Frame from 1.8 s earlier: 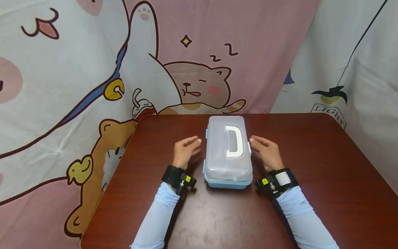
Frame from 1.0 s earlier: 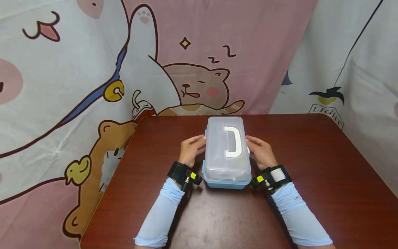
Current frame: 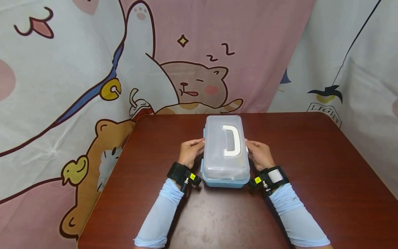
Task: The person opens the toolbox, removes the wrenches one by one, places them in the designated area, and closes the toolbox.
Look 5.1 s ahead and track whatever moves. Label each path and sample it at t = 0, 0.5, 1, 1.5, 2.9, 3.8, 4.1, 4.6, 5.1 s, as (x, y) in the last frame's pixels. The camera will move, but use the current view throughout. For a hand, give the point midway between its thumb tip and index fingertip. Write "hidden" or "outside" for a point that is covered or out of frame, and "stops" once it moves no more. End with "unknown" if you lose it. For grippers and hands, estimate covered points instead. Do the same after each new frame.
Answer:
blue toolbox with translucent lid: (225, 152) (225, 154) (225, 157) (226, 162) stops
left hand: (204, 141) (204, 142) (203, 146) (203, 152) (203, 153) (194, 154) stops
right hand: (244, 141) (243, 142) (244, 146) (244, 151) (245, 153) stops

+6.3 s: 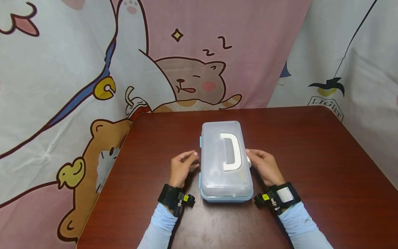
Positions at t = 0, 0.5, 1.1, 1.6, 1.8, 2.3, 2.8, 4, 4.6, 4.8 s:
left hand: (195, 153) (200, 153) (204, 153) (204, 154) (204, 154) (204, 154) (204, 154) (205, 154) stops
right hand: (247, 152) (248, 152) (247, 152) (247, 152) (247, 152) (250, 149) (252, 152) (250, 159) stops

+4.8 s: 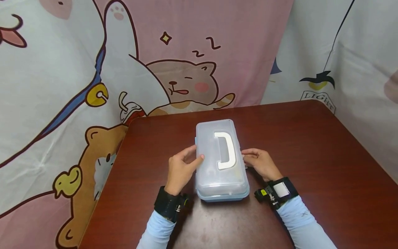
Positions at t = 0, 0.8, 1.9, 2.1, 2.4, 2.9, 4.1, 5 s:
blue toolbox with translucent lid: (220, 161) (220, 161) (219, 160) (220, 160) (218, 160) (215, 159) (214, 159) (208, 158)
left hand: (201, 153) (246, 192) (240, 185) (238, 183) (233, 183) (218, 179) (187, 178) (166, 181)

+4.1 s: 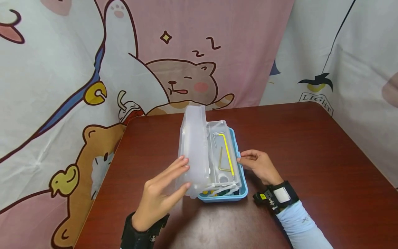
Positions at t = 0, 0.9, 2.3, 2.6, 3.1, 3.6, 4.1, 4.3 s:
blue toolbox with translucent lid: (213, 159) (208, 159) (200, 160) (198, 160) stops
left hand: (187, 179) (166, 181) (145, 188) (143, 190) (143, 191) stops

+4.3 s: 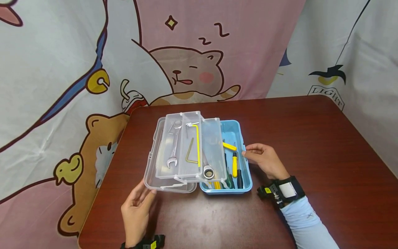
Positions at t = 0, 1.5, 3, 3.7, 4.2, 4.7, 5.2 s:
left hand: (148, 185) (151, 189) (155, 192) (153, 193) (141, 187) (145, 178) (151, 172)

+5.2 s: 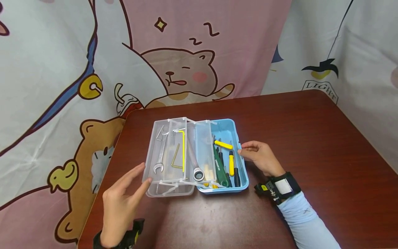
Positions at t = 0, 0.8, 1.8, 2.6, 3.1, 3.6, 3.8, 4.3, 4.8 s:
left hand: (145, 175) (170, 169) (193, 170) (209, 169) (216, 164) (218, 159) (220, 158) (226, 156) (228, 155)

